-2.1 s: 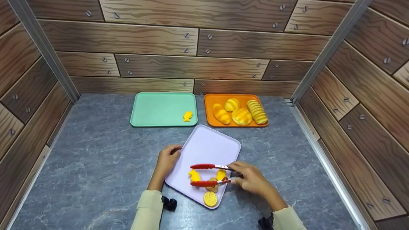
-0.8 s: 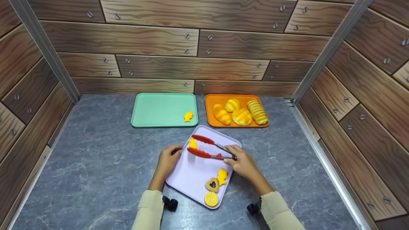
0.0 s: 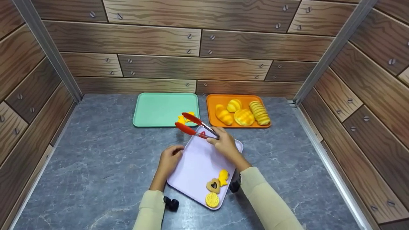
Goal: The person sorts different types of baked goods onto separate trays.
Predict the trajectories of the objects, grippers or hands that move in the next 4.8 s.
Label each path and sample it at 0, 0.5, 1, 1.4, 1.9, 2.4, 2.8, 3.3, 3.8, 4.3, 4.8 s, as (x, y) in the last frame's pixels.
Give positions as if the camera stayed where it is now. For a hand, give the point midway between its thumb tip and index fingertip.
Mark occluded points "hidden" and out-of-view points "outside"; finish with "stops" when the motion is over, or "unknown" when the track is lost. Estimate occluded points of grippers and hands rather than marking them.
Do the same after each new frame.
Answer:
red-tipped tongs: (197, 127) (190, 122) (180, 123) (179, 124) (188, 122) (206, 139) (221, 157) (233, 173) (237, 178) (232, 170) (233, 168)
yellow fish-shaped cookie: (182, 119) (175, 116) (167, 117) (168, 120) stops
yellow fish-shaped cookie: (223, 177) (223, 177) (223, 177) (223, 177) (223, 177) (223, 177) (223, 177) (223, 177) (223, 177) (220, 171) (217, 165)
brown heart-shaped cookie: (213, 185) (213, 185) (213, 185) (213, 185) (213, 185) (213, 185) (213, 185) (213, 185) (213, 185) (206, 172) (205, 175)
right hand: (215, 135) (204, 131) (195, 132) (194, 131) (203, 130) (222, 148) (239, 163) (252, 177) (255, 181) (251, 176) (252, 173)

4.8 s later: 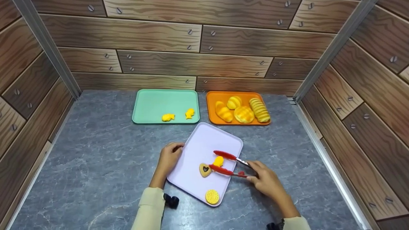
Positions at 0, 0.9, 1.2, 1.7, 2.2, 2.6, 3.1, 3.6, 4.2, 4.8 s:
red-tipped tongs: (233, 165) (236, 165) (236, 165) (236, 165) (234, 164) (232, 164) (228, 160) (221, 146) (209, 131) (199, 119)
yellow fish-shaped cookie: (218, 162) (218, 160) (217, 160) (218, 159) (217, 158) (215, 157) (211, 153) (206, 138) (195, 123) (187, 111)
right hand: (252, 170) (255, 170) (255, 169) (254, 170) (252, 170) (250, 169) (246, 165) (238, 151) (225, 137) (214, 128)

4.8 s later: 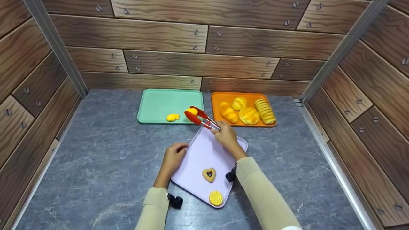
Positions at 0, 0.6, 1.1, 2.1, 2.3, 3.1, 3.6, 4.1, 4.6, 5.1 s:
red-tipped tongs: (203, 119) (197, 114) (194, 112) (211, 139) (219, 146) (230, 174) (230, 175) (229, 173) (229, 162) (225, 154)
yellow fish-shaped cookie: (192, 112) (187, 105) (184, 109) stops
brown heart-shaped cookie: (209, 174) (209, 174) (209, 174) (209, 174) (209, 174) (209, 174) (209, 174) (208, 170) (209, 156) (207, 147)
right hand: (218, 129) (211, 124) (208, 122) (230, 146) (236, 154) (249, 176) (249, 176) (249, 175) (248, 167) (244, 162)

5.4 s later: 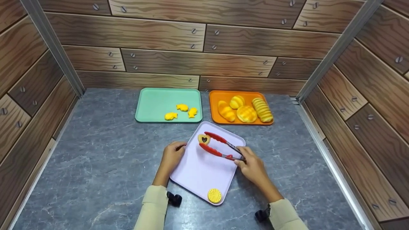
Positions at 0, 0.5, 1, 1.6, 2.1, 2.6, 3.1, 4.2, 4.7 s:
red-tipped tongs: (222, 148) (214, 136) (205, 125) (196, 122) (195, 120) (202, 125) (222, 143) (228, 169) (230, 173)
brown heart-shaped cookie: (204, 139) (197, 127) (190, 118) (185, 116) stops
round yellow biscuit: (215, 195) (215, 195) (215, 195) (215, 195) (215, 195) (215, 195) (215, 195) (211, 183) (209, 178)
right hand: (240, 155) (232, 144) (222, 133) (213, 128) (212, 127) (219, 132) (240, 151) (246, 171) (250, 173)

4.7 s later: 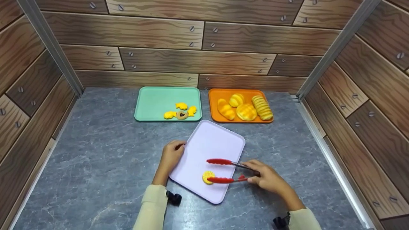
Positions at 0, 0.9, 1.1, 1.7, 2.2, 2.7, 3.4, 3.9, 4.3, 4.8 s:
red-tipped tongs: (230, 172) (228, 171) (227, 170) (221, 162) (217, 154) (209, 140) (194, 121) (188, 118) (181, 112) (177, 112)
round yellow biscuit: (208, 177) (207, 168) (206, 166) (201, 156) (197, 146) (192, 131) (180, 112) (175, 108) (168, 103) (165, 104)
right hand: (249, 172) (246, 174) (246, 173) (239, 168) (234, 161) (226, 149) (211, 132) (203, 127) (196, 122) (192, 121)

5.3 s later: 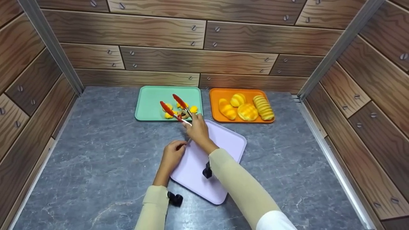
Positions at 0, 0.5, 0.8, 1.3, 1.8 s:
red-tipped tongs: (180, 111) (193, 120) (208, 126) (251, 139) hidden
right hand: (195, 121) (209, 131) (224, 139) (262, 155) unknown

